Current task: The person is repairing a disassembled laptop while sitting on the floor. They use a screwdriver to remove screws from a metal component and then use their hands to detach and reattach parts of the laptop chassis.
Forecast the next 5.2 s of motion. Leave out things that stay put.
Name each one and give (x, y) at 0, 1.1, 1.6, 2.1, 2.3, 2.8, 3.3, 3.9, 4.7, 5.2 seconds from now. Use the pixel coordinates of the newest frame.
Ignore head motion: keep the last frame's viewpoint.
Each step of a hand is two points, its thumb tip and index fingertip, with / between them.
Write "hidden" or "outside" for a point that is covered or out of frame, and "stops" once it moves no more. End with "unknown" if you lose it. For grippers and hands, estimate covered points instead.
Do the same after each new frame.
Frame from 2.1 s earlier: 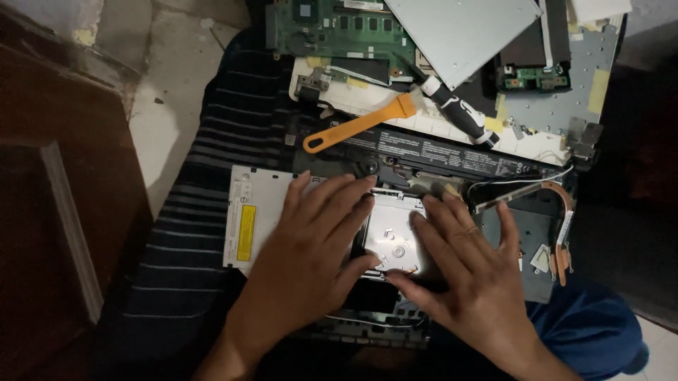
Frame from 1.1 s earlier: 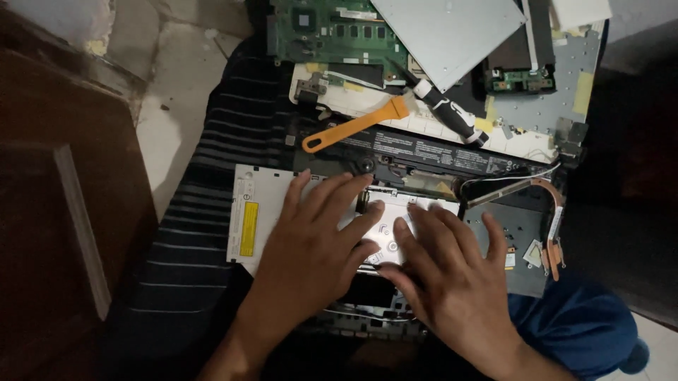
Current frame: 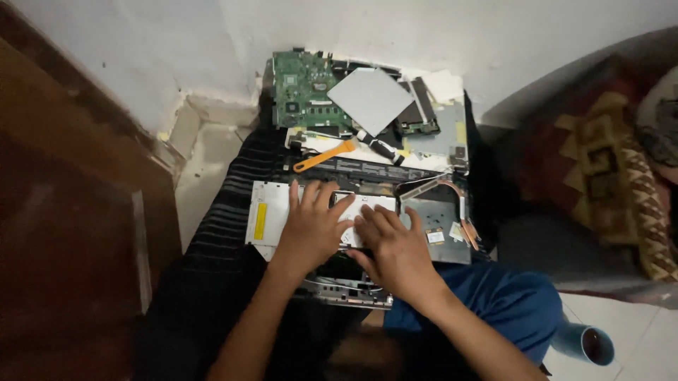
silver optical drive with yellow label: (286, 215) (301, 223) (305, 235) (324, 259) (330, 265) (336, 270) (339, 274) (304, 274) (298, 225) (339, 198)
perforated metal drive cover plate: (362, 219) (359, 223) (367, 233) (394, 262) (402, 268) (406, 272) (407, 274) (403, 275) (385, 271) (392, 284)
left hand: (353, 222)/(352, 197) (286, 209)/(253, 191) (267, 214)/(260, 205) (283, 243)/(273, 223) (288, 250)/(288, 229) (294, 259)/(289, 235) (299, 262)/(298, 241) (241, 260)/(243, 236) (326, 266)/(331, 250) (346, 249)/(346, 283)
right hand: (350, 254)/(356, 224) (368, 263)/(365, 216) (369, 263)/(363, 215) (382, 292)/(400, 244) (388, 296)/(408, 250) (395, 303)/(422, 257) (395, 307)/(421, 259) (401, 309)/(420, 260) (375, 310)/(415, 246) (429, 260)/(419, 247)

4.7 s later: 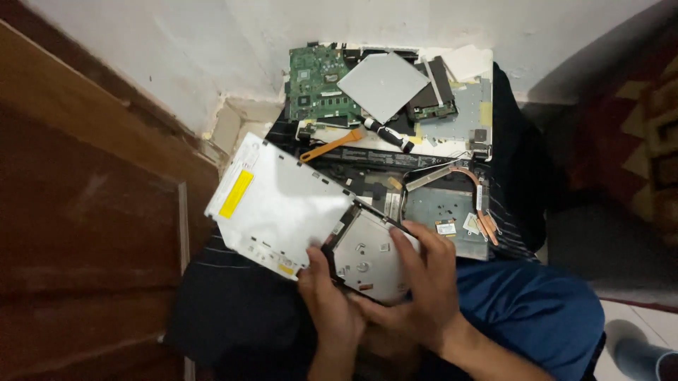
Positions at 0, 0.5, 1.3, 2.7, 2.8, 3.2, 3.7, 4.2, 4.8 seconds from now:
silver optical drive with yellow label: (288, 210) (328, 185) (364, 188) (359, 194) (359, 194) (359, 193) (362, 197) (324, 192) (301, 215)
perforated metal drive cover plate: (373, 257) (380, 271) (390, 284) (382, 289) (381, 288) (380, 289) (381, 293) (370, 277) (369, 260)
left hand: (311, 250)/(325, 235) (331, 234)/(333, 267) (383, 268)/(358, 255) (367, 274)/(329, 288) (367, 276)/(328, 290) (366, 274)/(335, 285) (368, 276)/(334, 288) (348, 259)/(334, 255) (355, 264)/(355, 262)
right hand: (354, 295)/(394, 232) (418, 249)/(408, 235) (420, 241)/(430, 265) (419, 274)/(407, 251) (420, 274)/(409, 251) (419, 273)/(407, 252) (418, 276)/(404, 264) (408, 262)/(409, 252) (385, 267)/(386, 233)

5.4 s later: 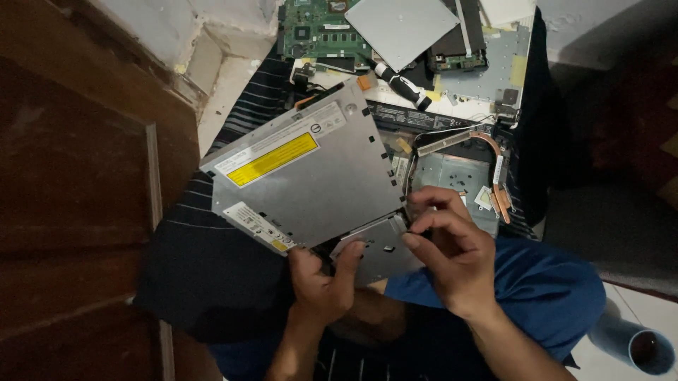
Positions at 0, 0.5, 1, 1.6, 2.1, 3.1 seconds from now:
silver optical drive with yellow label: (312, 178) (304, 182) (324, 174) (337, 161) (320, 165) (306, 117)
perforated metal drive cover plate: (376, 249) (373, 245) (380, 248) (391, 246) (400, 242) (456, 177)
left hand: (360, 249)/(337, 237) (358, 247)/(356, 235) (356, 244)/(331, 221) (326, 226)/(338, 220) (327, 220)/(337, 236) (312, 144)/(314, 144)
right hand: (408, 236)/(412, 233) (404, 238)/(410, 227) (404, 235)/(413, 232) (412, 219)/(416, 224) (423, 220)/(425, 213) (506, 173)/(505, 172)

